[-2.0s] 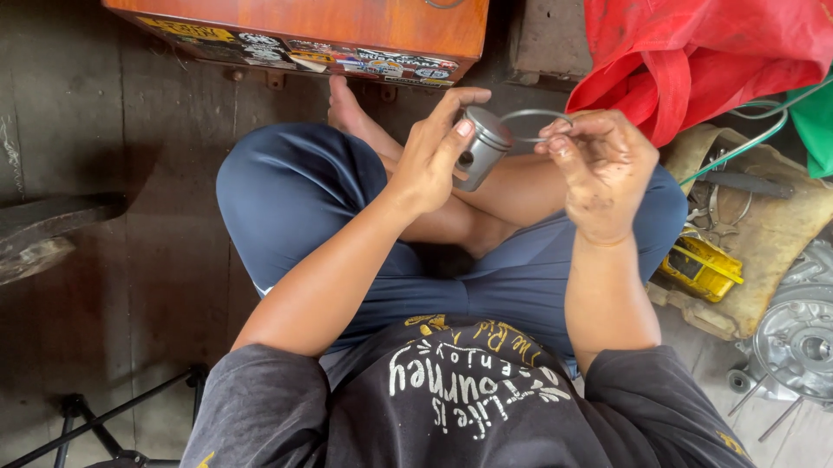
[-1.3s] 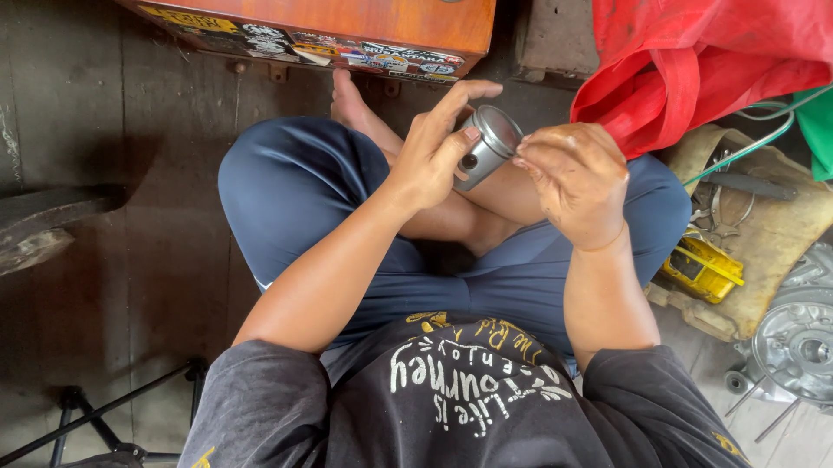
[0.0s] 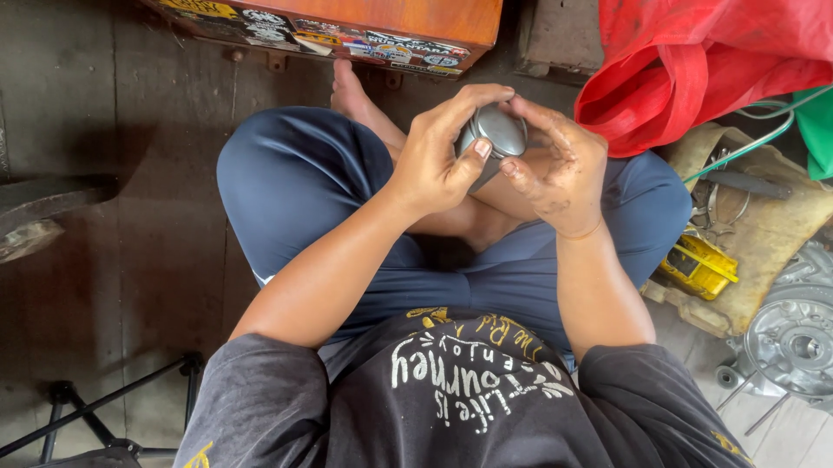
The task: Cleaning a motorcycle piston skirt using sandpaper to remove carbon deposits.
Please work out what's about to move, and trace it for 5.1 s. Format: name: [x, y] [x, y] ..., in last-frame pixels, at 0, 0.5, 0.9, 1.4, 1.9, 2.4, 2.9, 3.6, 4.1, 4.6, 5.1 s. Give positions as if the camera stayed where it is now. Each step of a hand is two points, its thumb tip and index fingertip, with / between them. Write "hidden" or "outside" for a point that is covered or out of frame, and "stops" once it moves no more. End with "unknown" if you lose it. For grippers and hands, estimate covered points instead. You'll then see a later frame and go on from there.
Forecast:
silver metal piston: [492, 140] [483, 151] [481, 155] [476, 139] [489, 177] [499, 156] [501, 147] [501, 138] [470, 75] [488, 100] [497, 150]
thin metal piston ring: hidden hidden hidden hidden hidden hidden hidden hidden hidden [546, 52] [555, 123]
left hand: [490, 147]/[507, 93] [476, 152]/[499, 107] [478, 155]/[499, 114] [453, 119]/[486, 105] [476, 195]/[515, 73] [497, 198]/[524, 86] [499, 197]/[511, 97] [485, 176]/[508, 98] [484, 115]/[465, 40] [511, 148]/[499, 82] [507, 192]/[507, 135]
right hand: [498, 166]/[518, 103] [493, 170]/[504, 120] [496, 178]/[504, 128] [523, 154]/[524, 117] [508, 208]/[489, 141] [509, 195]/[512, 123] [506, 186]/[521, 116] [504, 177]/[522, 103] [515, 12]/outside [574, 42]/[560, 24] [576, 102]/[574, 104]

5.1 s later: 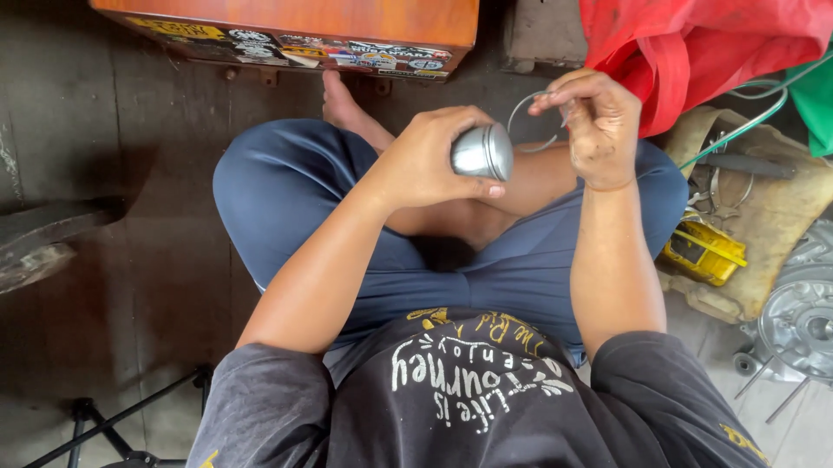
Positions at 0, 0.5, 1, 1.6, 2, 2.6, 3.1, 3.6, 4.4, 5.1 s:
silver metal piston: [482, 152] [480, 129] [488, 137] [486, 130] [479, 141] [487, 141] [486, 143] [486, 152] stops
thin metal piston ring: [536, 122] [504, 114] [509, 127] [501, 121] [492, 121] [499, 131] [496, 136] [498, 145] hidden hidden
left hand: [494, 193]/[491, 136] [501, 170]/[481, 84] [507, 169]/[502, 87] [516, 165]/[501, 85] [492, 139]/[492, 88] [496, 154]/[496, 94] [498, 154]/[493, 98] [500, 165]/[497, 114] [475, 143]/[489, 89] [487, 190]/[491, 88]
right hand: [560, 98]/[558, 100] [512, 136]/[517, 117] [503, 162]/[507, 136] [520, 149]/[524, 144] [509, 148]/[510, 143] [502, 163]/[525, 115] [497, 159]/[501, 111] [501, 176]/[509, 118] [582, 137]/[575, 116] [518, 176]/[519, 132]

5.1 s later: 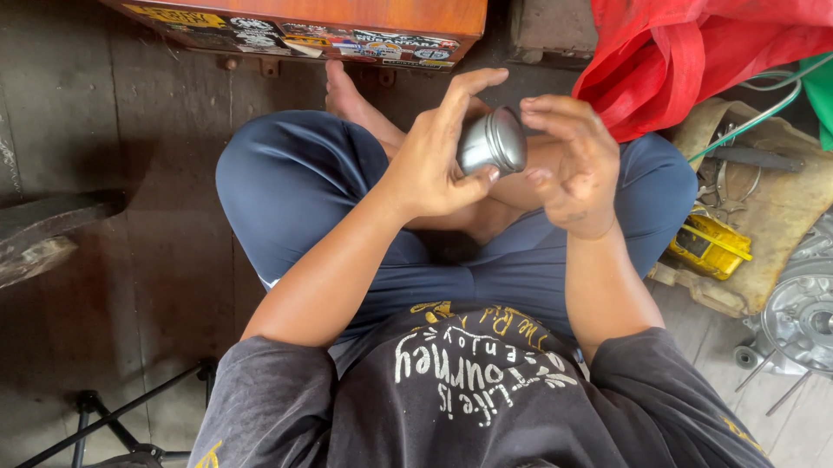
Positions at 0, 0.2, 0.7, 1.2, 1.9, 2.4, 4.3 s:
silver metal piston: [491, 144] [490, 154] [495, 163] [483, 137] [488, 159] [484, 140] [445, 78]
left hand: [492, 182]/[499, 77] [490, 192]/[506, 81] [496, 185]/[520, 80] [496, 181]/[496, 65] [494, 202]/[509, 75] [487, 174]/[497, 63] [488, 124]/[459, 31]
right hand: [524, 167]/[526, 123] [492, 179]/[507, 125] [495, 163]/[502, 127] [510, 166]/[515, 99] [509, 189]/[496, 127] [574, 389]/[573, 345] outside

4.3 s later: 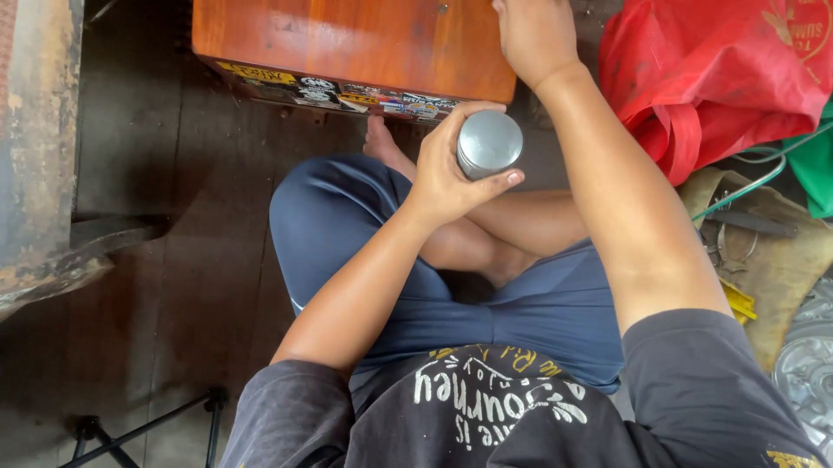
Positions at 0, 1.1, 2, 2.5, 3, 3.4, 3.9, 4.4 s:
silver metal piston: [488, 144] [510, 172] [505, 165] [507, 167] [504, 174] [510, 180] [506, 177] [507, 173]
small dark-handled brush: hidden [534, 206] [542, 178] [546, 160] [542, 158] [542, 160] [537, 190] [531, 198]
left hand: [524, 183]/[501, 109] [520, 182]/[522, 134] [514, 183]/[518, 133] [525, 193]/[516, 134] [517, 200]/[509, 149] [527, 203]/[516, 153] [520, 204]/[516, 150] [519, 203]/[518, 150]
right hand: [506, 6]/[506, 1] [563, 201]/[561, 212] [570, 180]/[562, 202] [560, 179]/[565, 195] [556, 174]/[566, 194] [559, 174]/[572, 199] [554, 191]/[566, 214] [553, 186]/[561, 207]

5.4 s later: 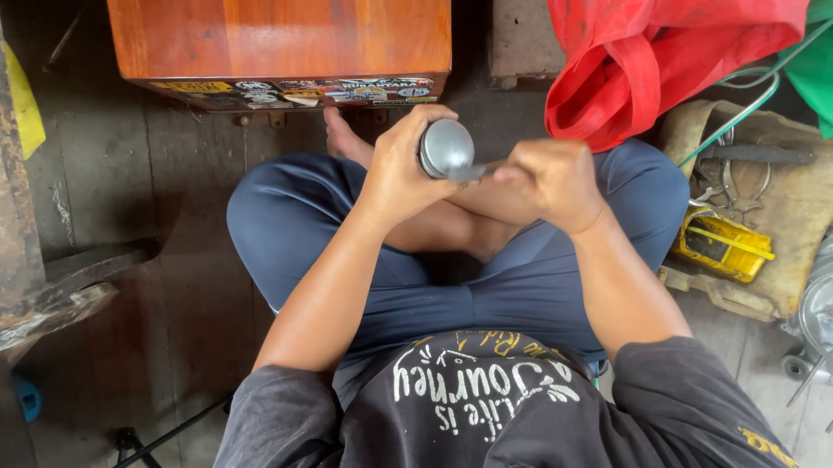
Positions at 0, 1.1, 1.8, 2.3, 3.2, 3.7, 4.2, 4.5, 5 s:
silver metal piston: [445, 149] [446, 147] [446, 151] [458, 155] [457, 163] [470, 169] [472, 180] [471, 178] [463, 159]
small dark-handled brush: [482, 170] [482, 158] [467, 166] [483, 156] [491, 130] [494, 125] [481, 151] [481, 146] [508, 133]
left hand: [471, 179]/[454, 119] [464, 180]/[455, 126] [457, 175]/[450, 126] [475, 191]/[454, 124] [455, 152]/[468, 127] [480, 205]/[467, 113] [479, 218]/[475, 115] [479, 214]/[474, 115] [474, 189]/[472, 145]
right hand: [497, 165]/[519, 176] [494, 162]/[519, 176] [486, 153]/[514, 167] [502, 142]/[523, 164] [515, 125]/[520, 160] [495, 193]/[489, 117] [487, 214]/[477, 151] [486, 209]/[477, 149] [525, 149]/[514, 133]

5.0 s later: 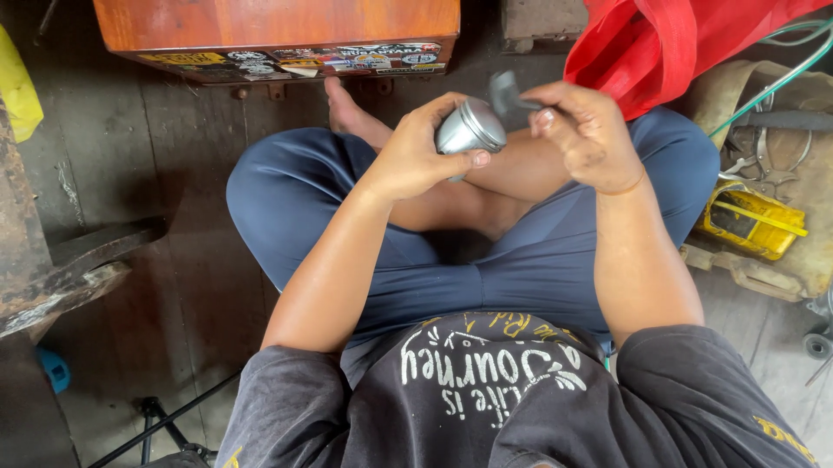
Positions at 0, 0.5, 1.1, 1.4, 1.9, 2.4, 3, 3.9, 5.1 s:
silver metal piston: [469, 131] [468, 135] [468, 145] [472, 149] [473, 154] [468, 147] [461, 136] [456, 136] [465, 149]
small dark-handled brush: [518, 101] [511, 128] [503, 135] [508, 158] [511, 121] [510, 167] [514, 143] [506, 155] [509, 163]
left hand: [480, 163]/[479, 115] [488, 160]/[482, 120] [489, 180]/[482, 120] [493, 184]/[490, 121] [496, 187]/[494, 122] [489, 179]/[486, 114] [482, 171]/[473, 101] [476, 171]/[469, 99] [495, 181]/[485, 122]
right hand: [536, 118]/[524, 101] [528, 126]/[510, 114] [534, 141]/[513, 136] [530, 139]/[520, 134] [530, 145]/[523, 137] [533, 157]/[524, 147] [533, 152]/[527, 141] [530, 145]/[520, 137] [530, 157]/[523, 148]

